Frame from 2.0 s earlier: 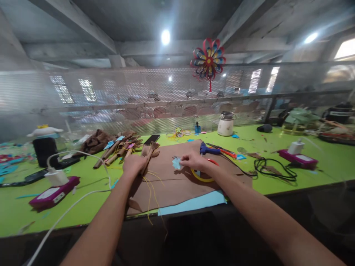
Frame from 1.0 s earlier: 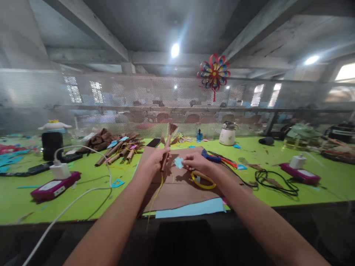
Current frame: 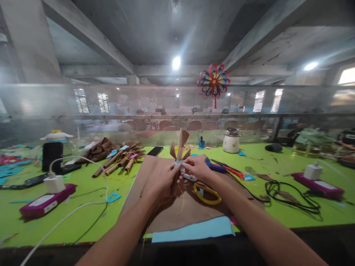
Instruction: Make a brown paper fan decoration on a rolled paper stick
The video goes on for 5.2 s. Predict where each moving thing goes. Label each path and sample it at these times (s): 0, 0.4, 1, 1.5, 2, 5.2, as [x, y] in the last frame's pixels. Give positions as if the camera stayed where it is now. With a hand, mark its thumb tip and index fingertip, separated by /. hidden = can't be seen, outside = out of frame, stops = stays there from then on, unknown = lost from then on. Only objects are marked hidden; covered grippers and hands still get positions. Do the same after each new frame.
brown paper fan on rolled stick with yellow string: [180, 154] [179, 153] [179, 154] [178, 150] [173, 153] [169, 158]
light blue paper flower: [179, 164] [179, 164] [179, 164] [177, 163] [173, 161] [219, 171]
left hand: [184, 164]/[184, 169] [183, 163]/[185, 168] [184, 164]/[185, 165] [179, 163]/[178, 165] [175, 162]/[175, 163] [173, 163]/[172, 164]
right hand: [181, 165]/[184, 168] [180, 164]/[183, 169] [180, 166]/[183, 169] [195, 153]/[197, 157] [193, 162]/[196, 167] [222, 171]/[228, 174]

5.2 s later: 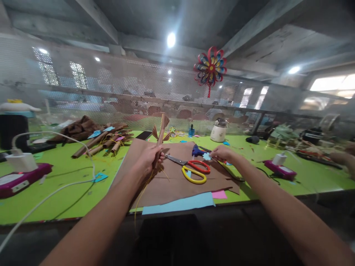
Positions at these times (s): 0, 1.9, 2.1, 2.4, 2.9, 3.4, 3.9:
light blue paper flower: [206, 157] [165, 151] hidden hidden hidden hidden hidden
right hand: [209, 157]/[214, 159] [165, 151]/[168, 157] unknown

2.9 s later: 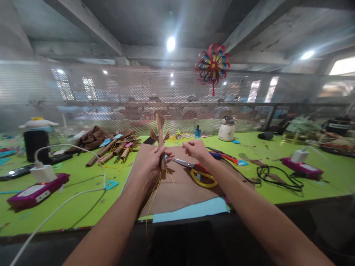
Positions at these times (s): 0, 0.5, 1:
blue hot glue gun: [215, 154] [215, 154] [204, 152]
right hand: [182, 145]/[184, 151] [207, 157]/[210, 161] [210, 158]/[209, 154]

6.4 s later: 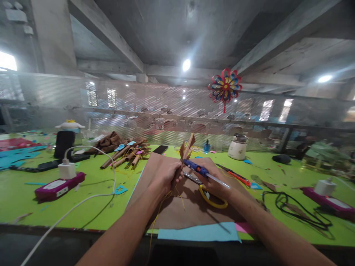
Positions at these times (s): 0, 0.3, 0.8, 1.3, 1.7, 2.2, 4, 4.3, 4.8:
brown paper fan on rolled stick with yellow string: [183, 158] [181, 158] [184, 158] [176, 156] [180, 155] [185, 154] [190, 156] stops
blue hot glue gun: hidden [197, 168] [197, 167] [204, 170] [207, 172] [219, 179] stops
left hand: [182, 165]/[183, 169] [181, 164]/[182, 169] [182, 165]/[184, 170] [176, 160]/[179, 162] [179, 160]/[183, 163] [183, 160]/[187, 164] [187, 173]/[187, 174] [190, 171]/[188, 172] [186, 169]/[187, 174]

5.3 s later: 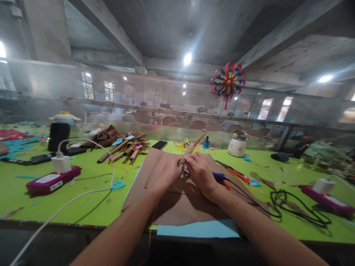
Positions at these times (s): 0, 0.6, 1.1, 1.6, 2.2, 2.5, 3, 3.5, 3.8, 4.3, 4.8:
brown paper fan on rolled stick with yellow string: [187, 153] [187, 154] [187, 153] [187, 152] [186, 151] [187, 151] [187, 151] [189, 151] [192, 149] [193, 149] [181, 145]
left hand: [183, 165]/[187, 169] [185, 168]/[190, 165] [186, 164]/[190, 159] [188, 165]/[190, 160] [188, 164]/[190, 158] [188, 164]/[189, 159] [191, 162]/[190, 161] [191, 161]/[191, 162] [192, 161]/[192, 160] [195, 160]/[195, 163] [182, 151]/[185, 156]
right hand: [186, 163]/[181, 162] [191, 164]/[181, 161] [191, 163]/[181, 160] [192, 164]/[182, 162] [191, 163]/[184, 164] [191, 163]/[184, 164] [201, 153]/[195, 151] [195, 150]/[196, 161] [196, 150]/[194, 154] [197, 149]/[197, 155] [209, 149]/[208, 154]

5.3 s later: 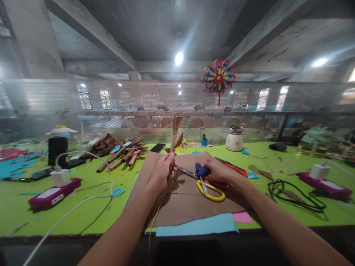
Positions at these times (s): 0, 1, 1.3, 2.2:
brown paper fan on rolled stick with yellow string: [172, 149] [182, 152] stops
blue hot glue gun: [202, 171] [203, 154] [203, 154] hidden
left hand: [174, 153]/[177, 157] [182, 156]/[185, 162] stops
right hand: [208, 175]/[205, 172] [203, 160]/[204, 168] [203, 160]/[205, 170] unknown

